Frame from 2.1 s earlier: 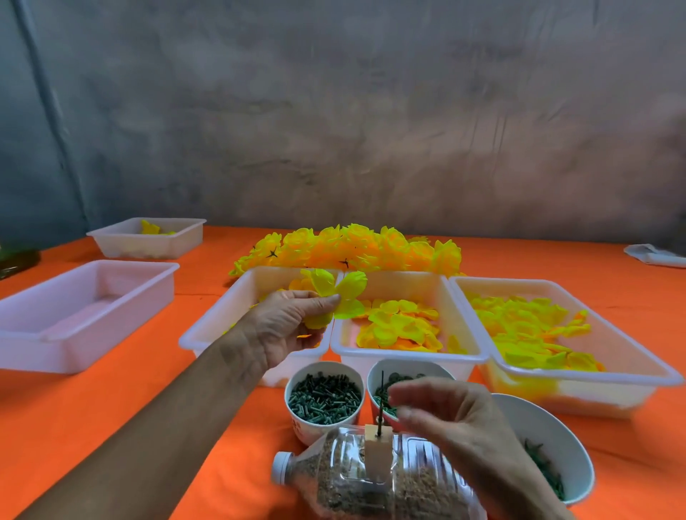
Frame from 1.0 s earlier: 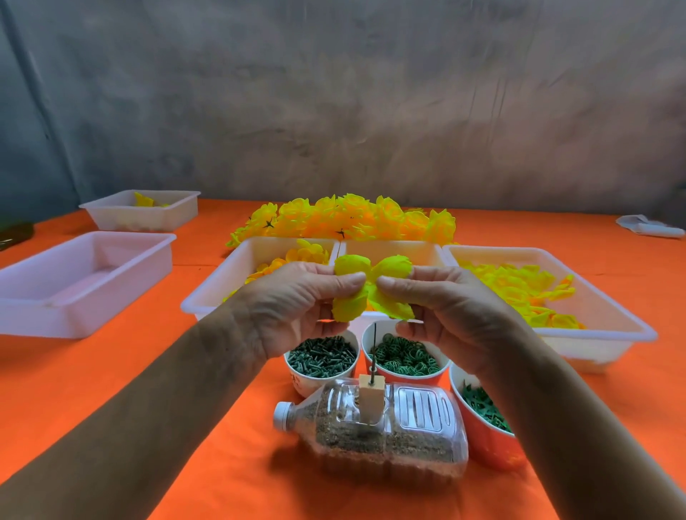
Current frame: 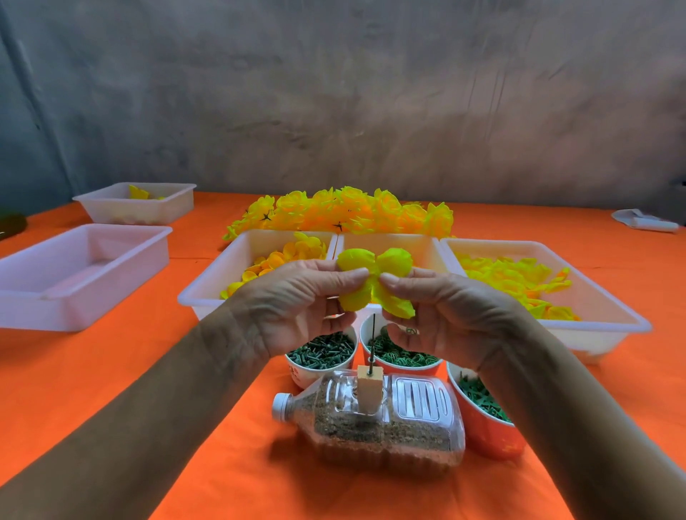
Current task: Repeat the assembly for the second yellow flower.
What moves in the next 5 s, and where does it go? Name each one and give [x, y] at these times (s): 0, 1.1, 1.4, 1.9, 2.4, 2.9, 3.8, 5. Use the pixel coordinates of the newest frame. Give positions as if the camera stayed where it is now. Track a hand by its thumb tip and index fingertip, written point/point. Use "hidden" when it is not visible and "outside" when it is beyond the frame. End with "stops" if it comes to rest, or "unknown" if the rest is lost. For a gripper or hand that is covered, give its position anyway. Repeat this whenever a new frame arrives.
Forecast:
small yellow four-lobed petal piece: [374, 280] [375, 315] [375, 319] [374, 328] [373, 350] [373, 353] [372, 365] [375, 373]
left hand: [369, 282]/[381, 281] [375, 321]/[374, 320] [375, 324]/[375, 321] [371, 332]/[373, 327] [370, 351]/[370, 347] [367, 355]/[366, 348] [357, 347]/[346, 314] [380, 356]/[371, 358]
right hand: [378, 288]/[373, 281] [374, 316]/[369, 316] [370, 321]/[369, 317] [367, 326]/[372, 324] [368, 349]/[368, 348] [368, 357]/[370, 352] [375, 364]/[380, 350] [398, 336]/[389, 336]

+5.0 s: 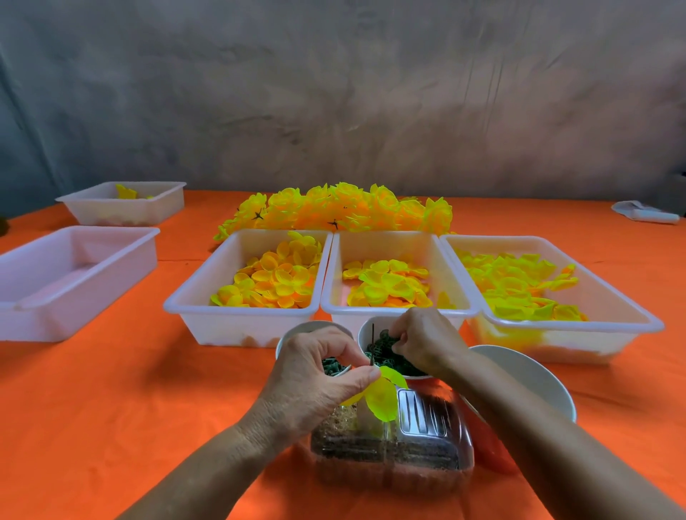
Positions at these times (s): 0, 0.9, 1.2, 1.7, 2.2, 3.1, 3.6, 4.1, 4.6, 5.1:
small green plastic spacer: hidden [408, 341] [404, 345] [407, 342] [382, 311] [368, 328] [369, 329] [369, 332] [368, 346] [372, 363]
right hand: [399, 341]/[389, 342] [400, 348]/[399, 332] [404, 345]/[399, 333] [408, 338]/[399, 331] [387, 320]/[383, 299] [369, 342]/[370, 317] [364, 342]/[370, 324] [366, 345]/[368, 330] [366, 357]/[363, 334] [361, 377]/[364, 354]

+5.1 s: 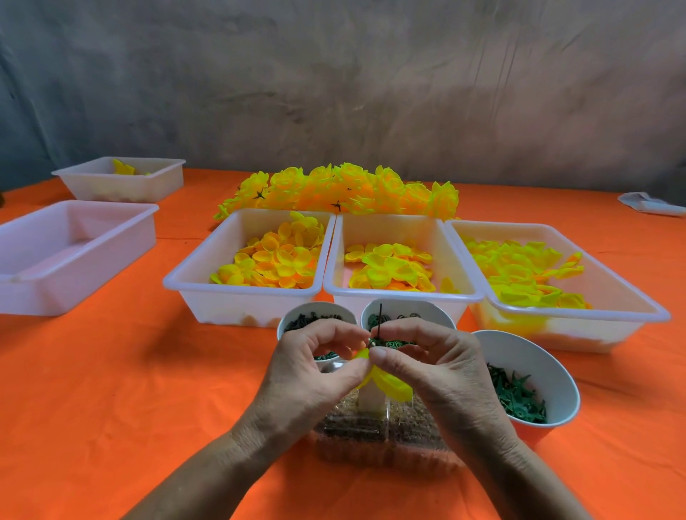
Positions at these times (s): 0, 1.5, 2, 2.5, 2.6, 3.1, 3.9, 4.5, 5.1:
small green plastic spacer: [377, 343] [377, 353] [376, 353] [377, 350] hidden hidden hidden hidden [378, 359]
large yellow four-lobed petal piece: hidden hidden hidden hidden hidden [380, 258] [416, 255] [423, 256] [405, 267]
left hand: [381, 355]/[374, 343] [377, 347]/[375, 350] [380, 349]/[378, 349] [380, 349]/[377, 348] [380, 351]/[386, 341] [386, 349]/[383, 346] [386, 350]/[381, 352] [383, 351]/[383, 347] [350, 253]/[364, 275]
right hand: [366, 357]/[369, 333] [381, 353]/[374, 347] [376, 361]/[373, 352] [382, 358]/[378, 355] [394, 314]/[394, 315] [395, 271]/[380, 263] [414, 240]/[420, 244] [432, 231]/[425, 236] [417, 239]/[404, 241]

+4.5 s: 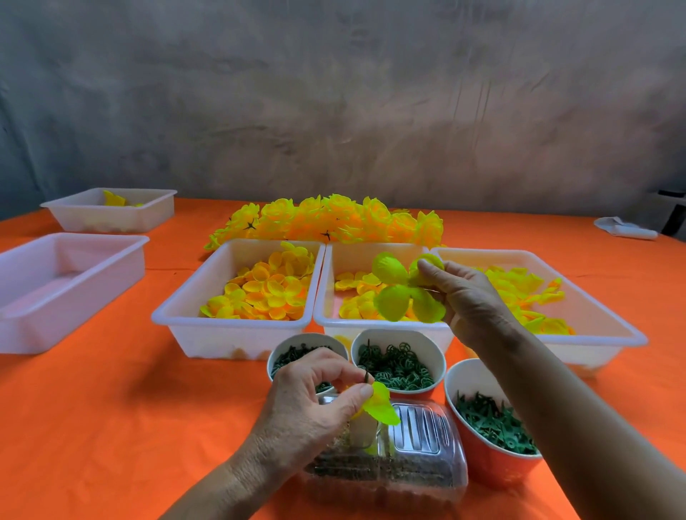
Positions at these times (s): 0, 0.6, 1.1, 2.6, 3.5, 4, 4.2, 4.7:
small yellow four-lobed petal piece: [375, 402] [372, 418] stops
large yellow four-lobed petal piece: [409, 287] [391, 302] [372, 316] [368, 343] [368, 368] [367, 376] [367, 378] [367, 384]
left hand: [372, 385]/[373, 381] [337, 291]/[352, 311] [370, 316]/[371, 315] [370, 344]/[366, 340] [365, 367]/[361, 344] [357, 376]/[357, 358] stops
right hand: [417, 263]/[410, 267] [401, 275]/[390, 276] [382, 302]/[371, 297] [364, 346]/[367, 314] [367, 368]/[360, 350] [368, 378]/[360, 357] [369, 379]/[361, 356] [368, 381]/[362, 365]

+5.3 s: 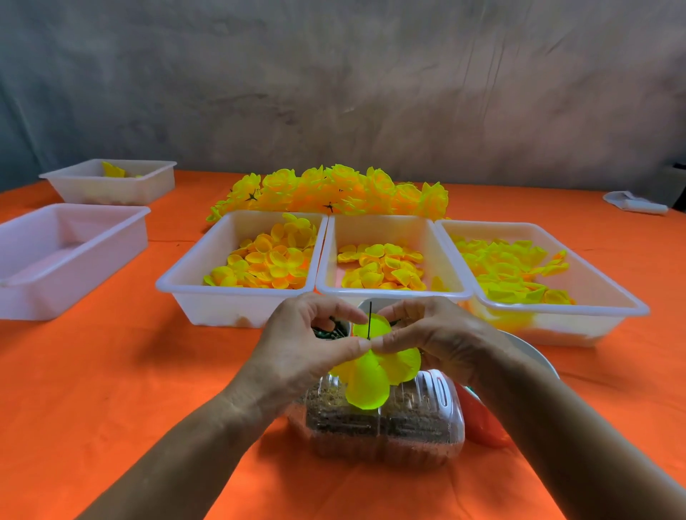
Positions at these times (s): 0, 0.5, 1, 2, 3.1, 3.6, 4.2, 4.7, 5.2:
large yellow four-lobed petal piece: [370, 359] [368, 355] [368, 358] [369, 349] [367, 337] [367, 340] [372, 353] [372, 358] [366, 373]
large yellow four-lobed petal piece: hidden hidden hidden hidden hidden [357, 267] [387, 255] [393, 240] [407, 248]
left hand: [375, 344]/[370, 321] [378, 354]/[373, 343] [377, 357]/[368, 346] [379, 354]/[367, 346] [380, 352]/[369, 347] [383, 350]/[372, 342] [381, 353]/[370, 345] [381, 352]/[371, 350] [359, 319]/[360, 305]
right hand: [367, 353]/[371, 335] [371, 353]/[371, 322] [399, 354]/[382, 337] [355, 264]/[386, 273] [356, 290]/[333, 285] [360, 258]/[359, 255] [391, 250]/[402, 250] [396, 235]/[400, 232] [418, 248]/[421, 242]

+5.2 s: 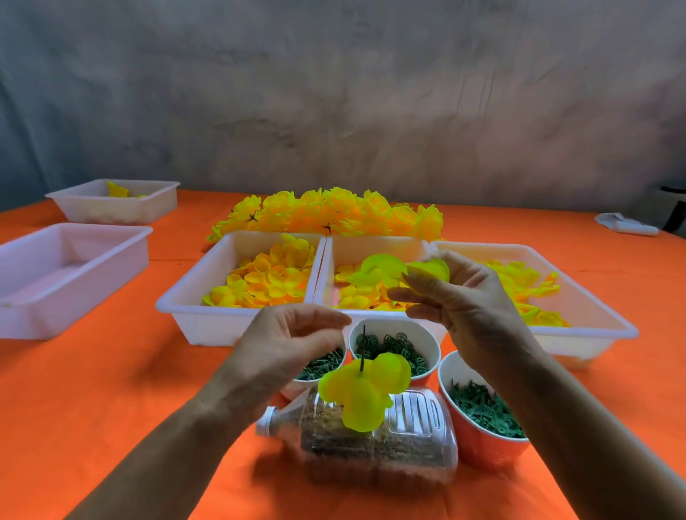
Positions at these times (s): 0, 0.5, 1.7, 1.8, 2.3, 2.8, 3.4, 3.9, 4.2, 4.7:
large yellow four-lobed petal piece: [399, 273] [363, 296] [361, 323] [360, 327] [362, 331] [362, 329] [363, 329] [364, 339] [364, 350] [362, 362]
left hand: [353, 341]/[354, 328] [362, 295]/[357, 299] [357, 313]/[356, 312] [354, 314]/[354, 316] [363, 317]/[361, 321] [360, 320]/[367, 323] [363, 326]/[371, 327] [362, 330]/[363, 329] [361, 337]/[360, 336] [357, 351]/[361, 347]
right hand: [409, 274]/[412, 268] [379, 317]/[379, 302] [363, 328]/[359, 309] [359, 331]/[359, 315] [359, 334]/[372, 304] [359, 334]/[370, 302] [362, 336]/[361, 307] [363, 342]/[362, 325] [361, 353]/[365, 334] [361, 363]/[366, 340]

